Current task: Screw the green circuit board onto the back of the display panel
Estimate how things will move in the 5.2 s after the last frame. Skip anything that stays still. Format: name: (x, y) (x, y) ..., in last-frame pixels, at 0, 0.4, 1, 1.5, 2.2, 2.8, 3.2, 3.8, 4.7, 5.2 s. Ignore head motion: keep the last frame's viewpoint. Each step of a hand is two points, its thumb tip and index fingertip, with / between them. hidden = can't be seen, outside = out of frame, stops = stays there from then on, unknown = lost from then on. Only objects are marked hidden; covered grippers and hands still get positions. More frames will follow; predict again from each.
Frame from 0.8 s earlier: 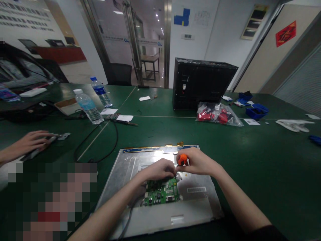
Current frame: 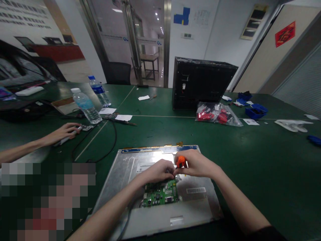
orange-handled screwdriver: (180, 163) (176, 168) (178, 168) (178, 167) (179, 165) (179, 167) (179, 167) (179, 168) (181, 166) (159, 169)
right hand: (175, 174)/(177, 166) (174, 174)/(173, 168) (175, 173)/(177, 169) (176, 171)/(177, 167) (177, 171)/(178, 166) (179, 172)/(177, 168) (178, 172)/(177, 167) (178, 171)/(176, 167) (180, 169)/(175, 163) (157, 174)/(153, 165)

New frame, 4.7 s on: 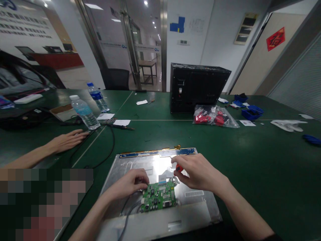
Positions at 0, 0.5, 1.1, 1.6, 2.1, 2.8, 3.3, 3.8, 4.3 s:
orange-handled screwdriver: (179, 169) (157, 173) (151, 172) (150, 171) (144, 175) (145, 171) (155, 168) (184, 161) (193, 158)
left hand: (147, 187)/(147, 188) (144, 189)/(146, 190) (143, 188)/(145, 191) (143, 188)/(146, 190) (142, 189)/(143, 192) (142, 189)/(147, 188) (143, 189)/(147, 188) (154, 179)/(156, 180) (169, 178)/(174, 179)
right hand: (177, 172)/(173, 167) (155, 178)/(151, 169) (148, 176)/(145, 169) (146, 176)/(144, 168) (141, 180)/(138, 172) (139, 176)/(140, 169) (151, 174)/(149, 164) (179, 165)/(178, 156) (188, 162)/(187, 153)

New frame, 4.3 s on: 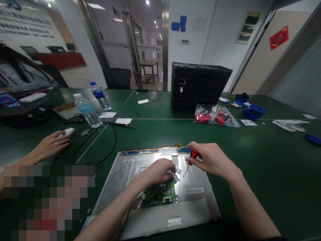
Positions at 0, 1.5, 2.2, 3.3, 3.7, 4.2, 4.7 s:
orange-handled screwdriver: (193, 156) (178, 166) stops
right hand: (188, 160)/(187, 151) (174, 170)/(173, 162) (177, 172)/(175, 167) (179, 170)/(174, 163) stops

